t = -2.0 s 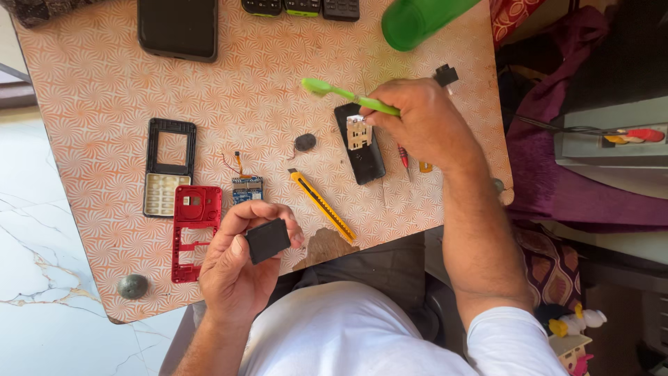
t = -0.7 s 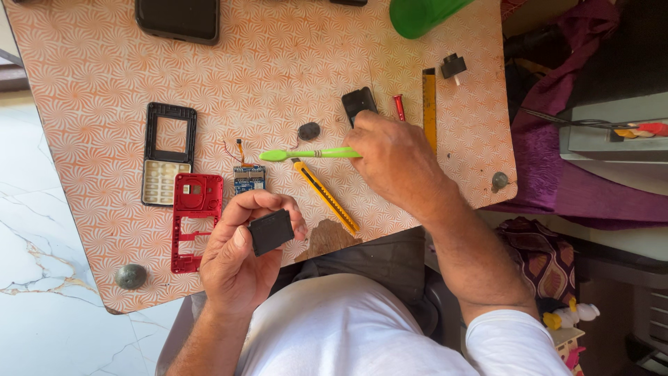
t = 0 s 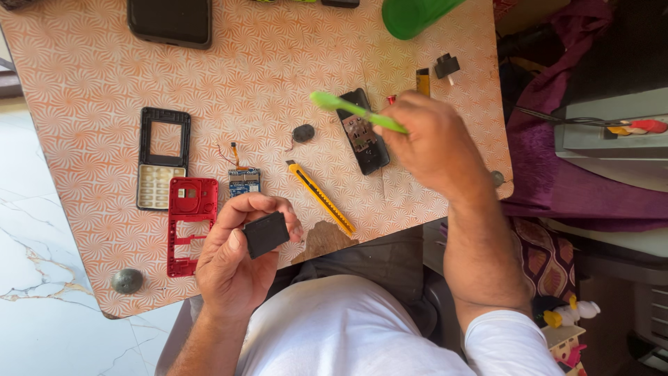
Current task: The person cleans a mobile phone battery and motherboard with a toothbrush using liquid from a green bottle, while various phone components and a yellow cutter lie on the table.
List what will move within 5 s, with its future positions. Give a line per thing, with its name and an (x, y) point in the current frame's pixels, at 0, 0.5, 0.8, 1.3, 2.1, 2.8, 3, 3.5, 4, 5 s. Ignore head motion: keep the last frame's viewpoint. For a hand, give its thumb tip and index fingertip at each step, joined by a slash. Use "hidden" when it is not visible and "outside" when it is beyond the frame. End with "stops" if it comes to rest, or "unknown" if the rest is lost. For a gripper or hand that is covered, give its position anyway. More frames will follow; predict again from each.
green toothbrush: (374, 118) (402, 122) (400, 135) (345, 127) (326, 188) (455, 135) (450, 135) (476, 137) (475, 150) (402, 144)
black phone battery: (266, 235) (266, 235) (266, 236) (262, 239) (244, 256) (254, 251) (256, 250) (257, 247) (263, 246) (264, 249)
yellow cutter: (320, 197) (320, 197) (320, 197) (320, 197) (323, 199) (417, 134) (421, 136) (441, 135) (434, 148) (384, 159)
left hand: (233, 237)/(269, 205) (233, 239)/(267, 204) (233, 240)/(267, 205) (227, 244)/(262, 208) (201, 257)/(250, 221) (213, 248)/(259, 217) (215, 247)/(260, 216) (219, 245)/(263, 215) (225, 242)/(266, 215) (227, 248)/(269, 217)
right hand: (372, 131)/(379, 129) (395, 145)/(396, 133) (386, 154)/(393, 134) (342, 149)/(347, 124) (329, 204)/(335, 187) (427, 157)/(427, 127) (427, 155)/(420, 131) (442, 131)/(429, 143) (440, 141)/(430, 158) (373, 149)/(394, 130)

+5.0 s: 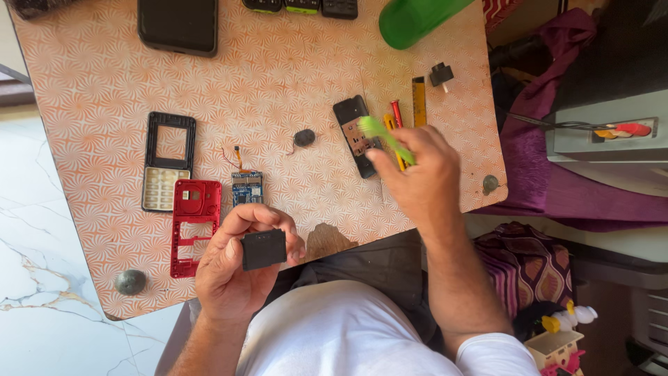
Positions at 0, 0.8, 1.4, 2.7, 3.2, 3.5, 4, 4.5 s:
green toothbrush: (399, 148) (358, 127) (301, 134) (308, 240) (301, 239) (292, 258) (303, 270) (338, 226)
black phone battery: (264, 249) (258, 251) (263, 247) (273, 232) (271, 236) (267, 226) (265, 224) (308, 227)
left hand: (228, 247)/(269, 218) (221, 250)/(266, 222) (219, 252)/(266, 223) (260, 258)/(260, 215) (254, 257)/(260, 215) (245, 258)/(252, 213) (245, 251)/(252, 209) (326, 243)/(292, 211)
right hand: (370, 153)/(391, 135) (340, 137)/(355, 109) (317, 144)/(308, 132) (332, 248)/(313, 229) (321, 246)/(311, 222) (317, 255)/(303, 226) (322, 267)/(307, 240) (320, 243)/(318, 219)

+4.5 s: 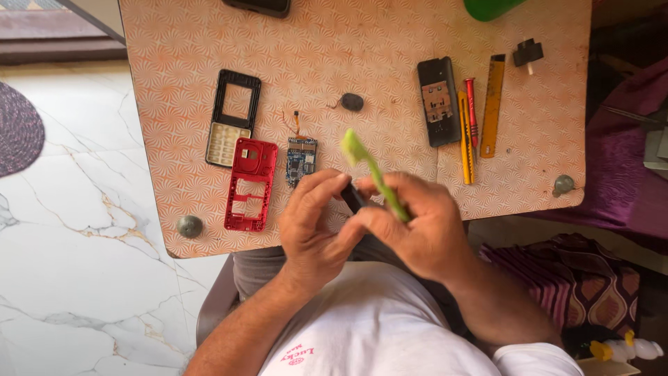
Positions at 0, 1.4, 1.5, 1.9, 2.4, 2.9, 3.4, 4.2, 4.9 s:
green toothbrush: (388, 195) (442, 170) (429, 181) (417, 175) (395, 143) stops
black phone battery: (354, 198) (376, 197) (382, 195) (375, 184) (379, 178) (384, 171) (395, 159) stops
red phone housing: (250, 185) (250, 185) (250, 185) (250, 185) (250, 185) (245, 188) (204, 196) (246, 200) (247, 207)
blue phone motherboard: (302, 161) (302, 161) (302, 161) (302, 161) (302, 161) (302, 161) (302, 161) (325, 171) (332, 169)
left hand: (371, 216)/(342, 179) (382, 216)/(359, 180) (388, 218)/(367, 180) (394, 219)/(367, 184) (243, 192)/(204, 164) (245, 191)/(226, 185) (191, 203)/(197, 184) (228, 197)/(236, 188) (241, 205)/(244, 187)
right hand: (365, 215)/(365, 191) (436, 185)/(441, 175) (424, 190)/(434, 176) (411, 188)/(427, 158) (385, 191)/(399, 161) (383, 189)/(387, 157) (291, 201)/(311, 147) (321, 187)/(324, 145) (330, 180)/(333, 152)

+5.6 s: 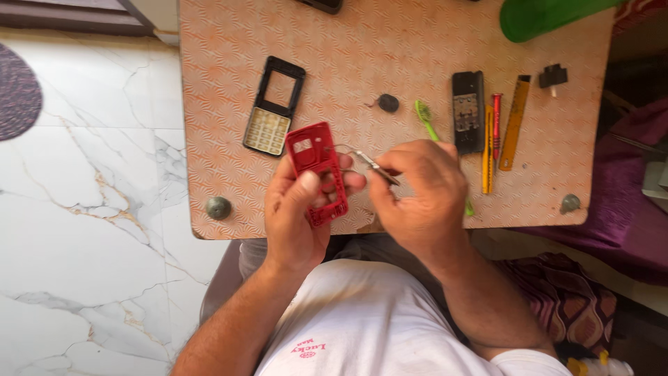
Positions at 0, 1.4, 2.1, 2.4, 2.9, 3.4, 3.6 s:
green toothbrush: (434, 138) (434, 138) (434, 138) (458, 146) (462, 147) (653, 83) (610, 63)
red phone housing: (317, 173) (296, 172) (305, 166) (300, 176) stops
black bottle cap with white tube: (552, 77) (552, 77) (552, 77) (552, 77) (552, 77) (552, 77) (574, 76)
left hand: (310, 175)/(323, 148) (290, 166)/(283, 162) (308, 160)/(296, 144) (318, 159)/(295, 131) (328, 159)/(317, 134) (318, 162)/(292, 150) (317, 160)/(295, 151)
right hand: (374, 167)/(385, 162) (390, 171)/(395, 154) (392, 169)/(403, 159) (452, 156)/(467, 147) (446, 150)/(456, 147) (611, 81)/(640, 78) (585, 73)/(602, 52)

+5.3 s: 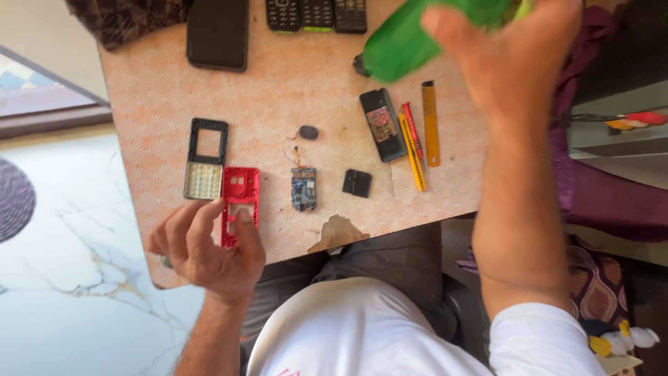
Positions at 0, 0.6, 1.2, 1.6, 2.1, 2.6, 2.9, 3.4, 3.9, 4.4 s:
green toothbrush: (522, 10) (393, 58) (489, 136) (461, 147) (451, 114) (354, 46) (362, 57) (372, 86) (363, 91) (359, 92)
green plastic bottle: (428, 33) (342, 76) (342, 87) (338, 84) (349, 84) (341, 66) (350, 74) (360, 87) stops
left hand: (244, 206)/(223, 201) (322, 124)/(294, 36) (347, 110)/(335, 33) (332, 107)/(332, 35) (342, 119)/(338, 34) (323, 116)/(326, 21) (321, 116)/(337, 28) (326, 113)/(333, 28) (333, 113)/(330, 24) (329, 115)/(331, 23)
right hand: (425, 41)/(466, 6) (336, 105)/(384, 32) (474, 156)/(484, 133) (469, 172)/(491, 162) (474, 115)/(492, 103) (391, 42)/(421, 15) (386, 51)/(409, 22) (415, 80)/(433, 58) (418, 86)/(433, 69) (409, 87)/(424, 71)

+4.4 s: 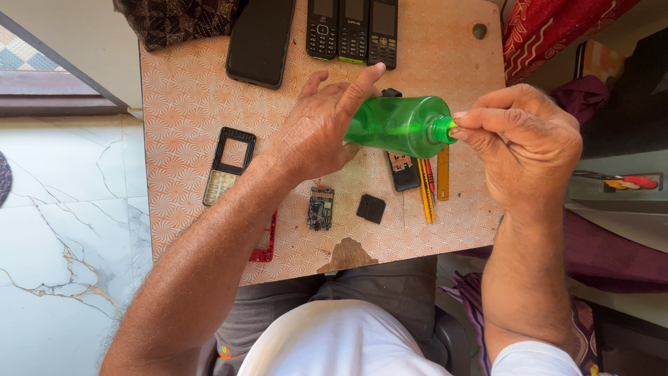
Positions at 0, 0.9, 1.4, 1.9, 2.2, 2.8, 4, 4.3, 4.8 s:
green toothbrush: (407, 128) (519, 117) (541, 112) (552, 134) (557, 135) (425, 210) (388, 222) (390, 222) (386, 230)
red phone housing: (265, 240) (265, 240) (265, 240) (265, 240) (265, 240) (265, 240) (278, 176) (295, 145) (298, 147)
green plastic bottle: (397, 125) (397, 117) (406, 117) (479, 75) (503, 74) (456, 88) stops
left hand: (357, 144)/(379, 65) (357, 149)/(370, 73) (360, 151)/(373, 85) (431, 128)/(433, 55) (438, 119)/(460, 36) (308, 137)/(312, 128) (291, 199)/(264, 174) (307, 167)/(277, 134) (352, 242)/(352, 240)
right hand: (447, 129)/(464, 117) (630, 132)/(661, 129) outside (634, 178)/(628, 173) (632, 180)/(624, 175) (508, 222)/(509, 219) (453, 240)/(454, 237) (451, 237)/(457, 234) (448, 265)/(454, 257)

